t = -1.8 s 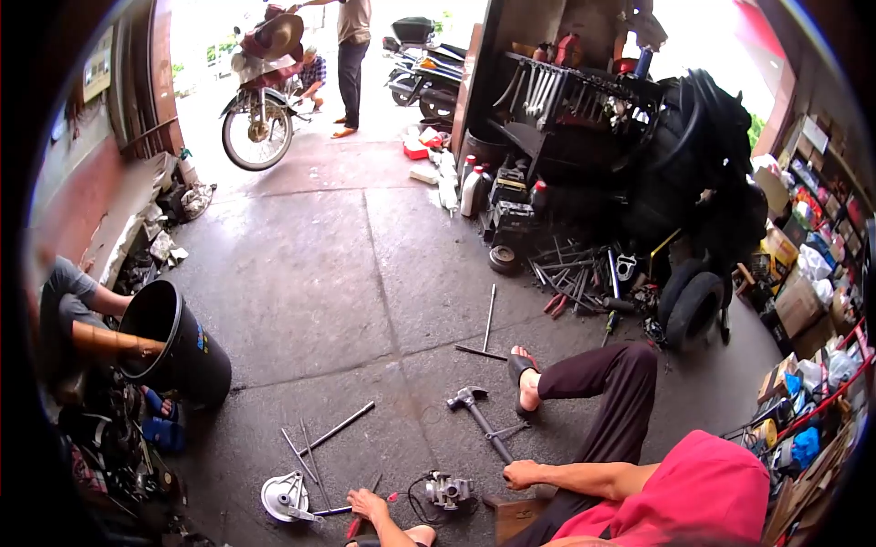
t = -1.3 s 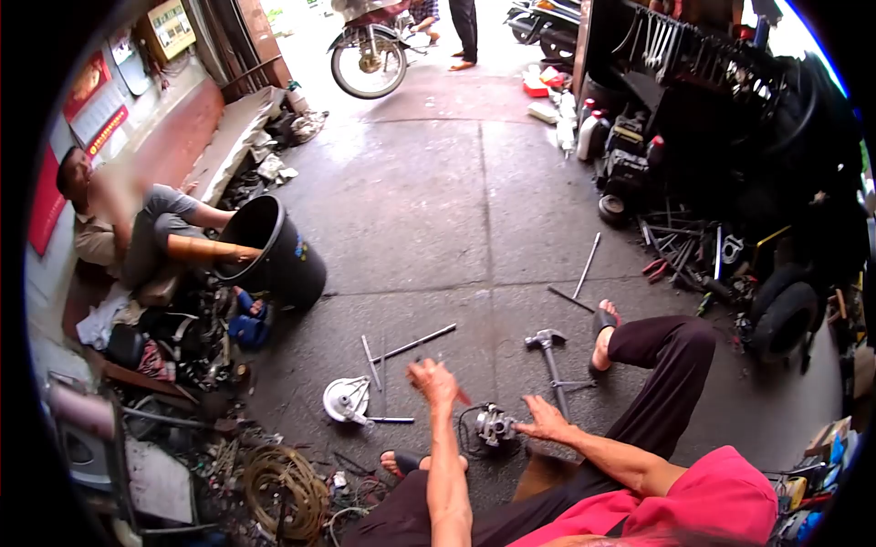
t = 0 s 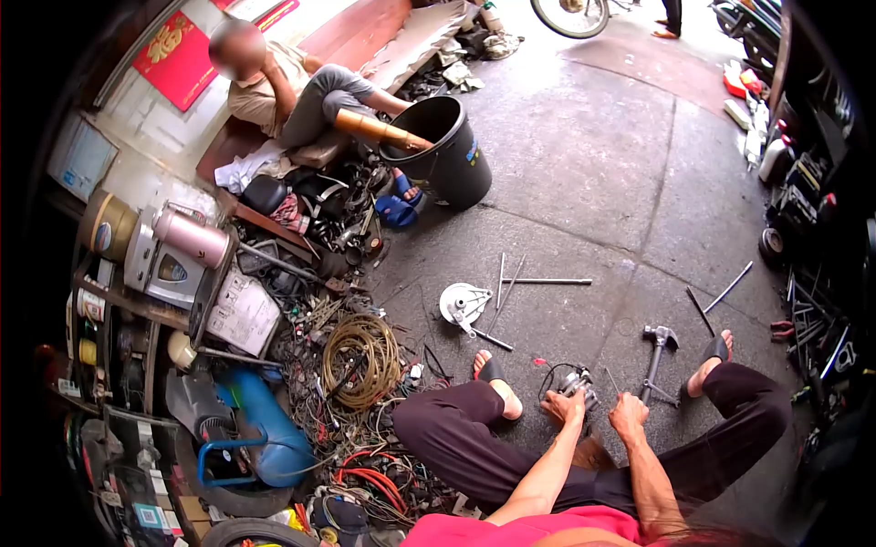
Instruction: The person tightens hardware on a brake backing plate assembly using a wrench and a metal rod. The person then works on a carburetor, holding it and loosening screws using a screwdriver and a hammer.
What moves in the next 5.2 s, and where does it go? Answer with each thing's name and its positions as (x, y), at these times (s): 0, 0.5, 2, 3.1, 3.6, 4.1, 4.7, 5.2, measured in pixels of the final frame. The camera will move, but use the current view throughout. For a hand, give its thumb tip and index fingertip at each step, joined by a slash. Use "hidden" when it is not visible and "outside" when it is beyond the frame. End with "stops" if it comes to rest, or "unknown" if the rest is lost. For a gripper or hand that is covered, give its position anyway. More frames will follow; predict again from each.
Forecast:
metal carburetor with black wire: (574, 386) (577, 388) (577, 387) (588, 356) (609, 358) (605, 382) (613, 378) (596, 379)
long red-handled screwdriver: (616, 390) (604, 408) (601, 406) (637, 370) (649, 354) (642, 346) (640, 352) (622, 356)
left hand: (584, 386)/(554, 395) (585, 387)/(571, 395) (591, 386)/(564, 396) (585, 370)/(582, 356) (586, 378)/(601, 361) (562, 385)/(598, 366) (587, 367)/(608, 372) (569, 373)/(590, 364)
right hand: (618, 402)/(622, 401) (601, 418)/(602, 419) (599, 413)/(601, 417) (638, 378)/(644, 379) (651, 366)/(649, 367) (641, 365)/(638, 360) (644, 371)/(636, 381) (624, 376)/(617, 379)

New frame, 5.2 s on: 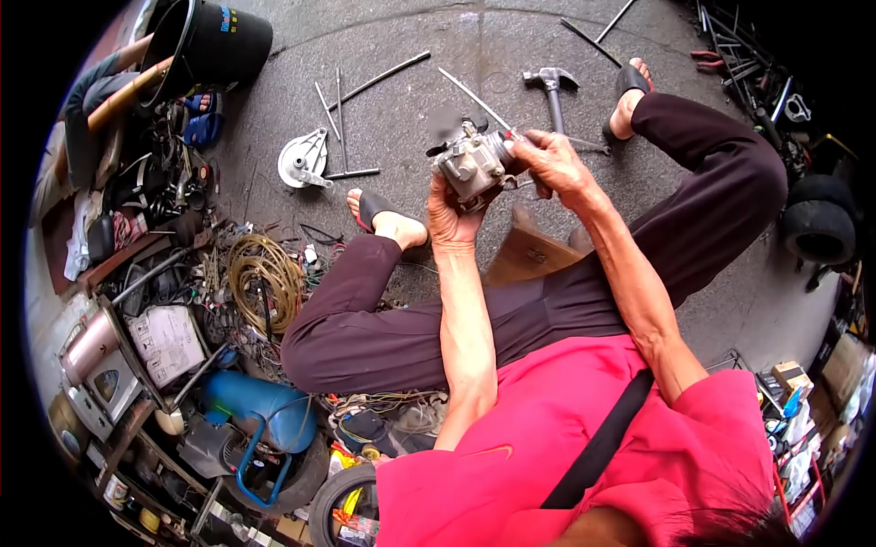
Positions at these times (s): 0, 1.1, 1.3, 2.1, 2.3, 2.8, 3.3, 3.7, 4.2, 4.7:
metal carburetor with black wire: (474, 163) (424, 165) (420, 167) (403, 170) (411, 170) (427, 172) (436, 177) (444, 178) stops
long red-handled screwdriver: (495, 119) (521, 206) (520, 207) (531, 213) (543, 220) (560, 223) (565, 232) (575, 223) (570, 220) (578, 212)
left hand: (431, 173)/(460, 145) (387, 171)/(405, 149) (386, 175)/(402, 150) (384, 192)/(359, 155) (395, 197)/(366, 152) (427, 205)/(392, 156) (440, 206)/(393, 159) (451, 203)/(410, 157) (440, 204)/(406, 163) (368, 217)/(399, 164)
right hand: (511, 144)/(505, 150) (555, 248)/(553, 207) (554, 248)/(553, 209) (576, 250)/(564, 233) (593, 253)/(571, 239) (612, 258)/(591, 246) (614, 261)/(588, 256) (623, 246)/(601, 248) (610, 252)/(600, 241) (621, 230)/(641, 267)

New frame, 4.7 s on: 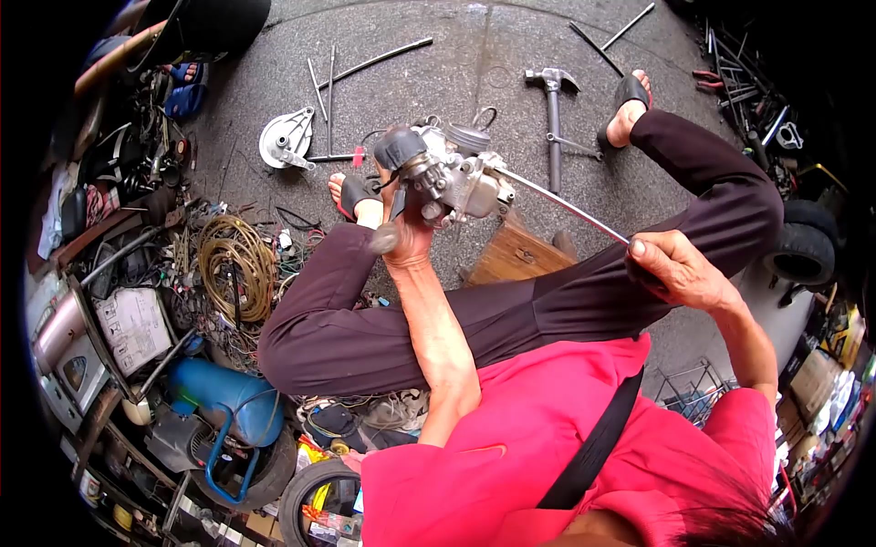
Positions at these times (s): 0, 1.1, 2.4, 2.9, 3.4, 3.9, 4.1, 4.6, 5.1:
metal carburetor with black wire: (445, 174) (453, 179) (430, 169) (444, 171) (436, 173) (424, 197) (432, 200) (428, 199) (425, 172)
long red-handled screwdriver: (589, 219) (582, 238) (583, 163) (586, 204) (579, 207) (576, 252) (577, 258) (580, 242) (574, 197)
left hand: (365, 205)/(399, 150) (447, 183)/(427, 130) (380, 171)/(432, 140) (391, 172)/(444, 141) (391, 181)/(410, 146) (403, 220)/(379, 154) (405, 219)/(389, 159) (415, 218)/(391, 158) (376, 165)/(389, 147)
right hand: (633, 242)/(645, 279) (611, 260)/(635, 293) (615, 199)/(631, 201) (623, 245)/(629, 215) (617, 246)/(622, 226) (622, 275)/(611, 313) (611, 282)/(624, 324) (595, 273)/(624, 288) (594, 237)/(616, 255)

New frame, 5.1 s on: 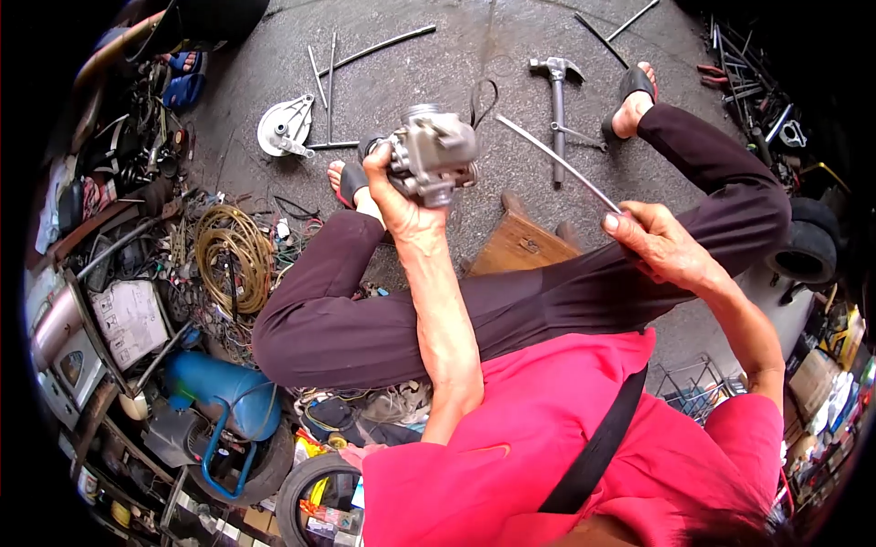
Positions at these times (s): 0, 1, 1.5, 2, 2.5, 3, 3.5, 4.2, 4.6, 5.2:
metal carburetor with black wire: (428, 155) (439, 153) (431, 157) (436, 163) (409, 160) (412, 159) (402, 167) (393, 173) (409, 162) (411, 157)
long red-handled screwdriver: (584, 182) (549, 224) (551, 232) (557, 275) (543, 269) (543, 257) (523, 242) (502, 231) (508, 217) (527, 197)
left hand: (378, 145)/(392, 128) (390, 146)/(416, 126) (389, 157)/(391, 140) (416, 174)/(398, 124) (376, 177)/(369, 157) (395, 170)/(377, 137) (384, 170)/(369, 147) (374, 171)/(369, 162) (399, 153)/(387, 147) (388, 147)/(380, 143)
right hand: (605, 223)/(627, 243) (593, 260)/(592, 234) (597, 258)/(596, 257) (586, 317)/(598, 329) (578, 289)/(600, 325) (567, 271)/(597, 301) (549, 252)/(594, 286) (530, 244)/(566, 269) (531, 232)/(554, 252) (542, 215)/(576, 207)

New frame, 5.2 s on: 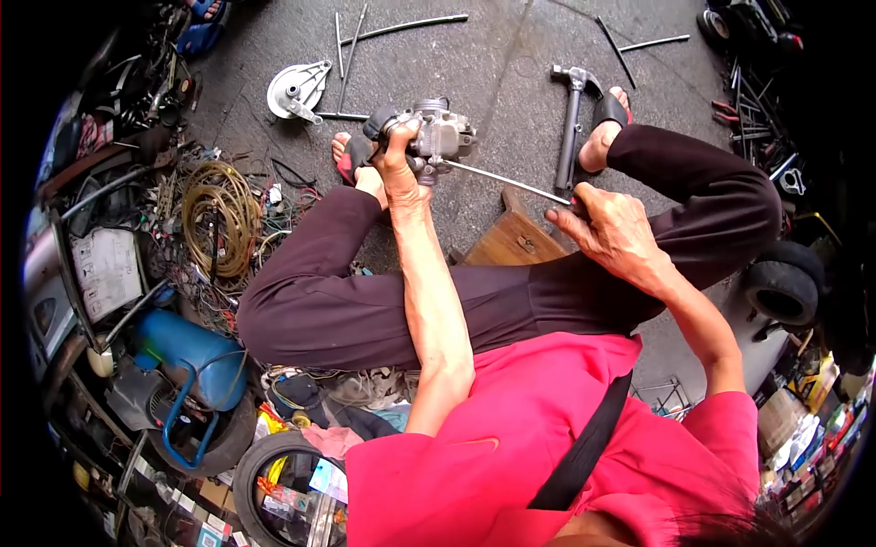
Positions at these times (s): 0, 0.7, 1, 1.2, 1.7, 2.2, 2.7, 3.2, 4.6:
metal carburetor with black wire: (430, 137) (422, 132) (431, 131) (447, 135) (501, 151) (509, 126) (552, 121) (508, 71) (491, 127)
long red-handled screwdriver: (542, 194) (577, 185) (554, 164) (583, 133) (523, 129) (540, 108) (582, 113) (512, 77) (484, 109)
left hand: (409, 122)/(400, 117) (372, 140)/(429, 104) (387, 130)/(421, 109) (402, 125)/(438, 106) (480, 121)/(499, 121) (487, 106)/(499, 104) (529, 110)/(531, 108) (475, 84)/(468, 56) (477, 141)/(491, 135)
right hand: (555, 214)/(587, 212) (567, 210)/(579, 206) (568, 202)/(586, 211) (579, 174)/(592, 191) (515, 178)/(548, 147) (538, 138)/(551, 138) (577, 133)/(590, 140) (536, 99)/(547, 89) (503, 124)/(507, 113)

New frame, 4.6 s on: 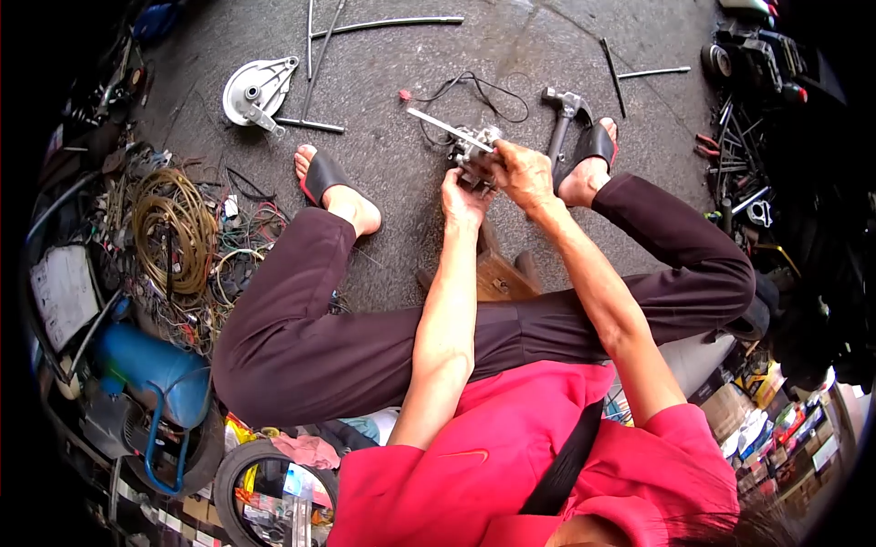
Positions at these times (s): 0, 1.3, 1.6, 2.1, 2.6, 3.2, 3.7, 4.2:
metal carburetor with black wire: (475, 157) (441, 145) (440, 143) (448, 140) (449, 140) (452, 139) (474, 160) (473, 157)
long red-handled screwdriver: (472, 141) (428, 145) (423, 145) (526, 155) (528, 191) (524, 184) (546, 190) (542, 194)
left hand: (457, 167)/(472, 162) (433, 162)/(446, 144) (432, 162)/(445, 142) (434, 160)/(447, 144) (418, 145)/(431, 149) (476, 142)/(446, 115) (487, 155)/(465, 139) (481, 148)/(465, 139)
right hand: (491, 161)/(497, 148) (447, 149)/(449, 150) (446, 152)/(450, 150) (526, 184)/(537, 176) (541, 216)/(551, 201) (529, 202)/(545, 186) (550, 207)/(563, 198) (543, 206)/(558, 203)

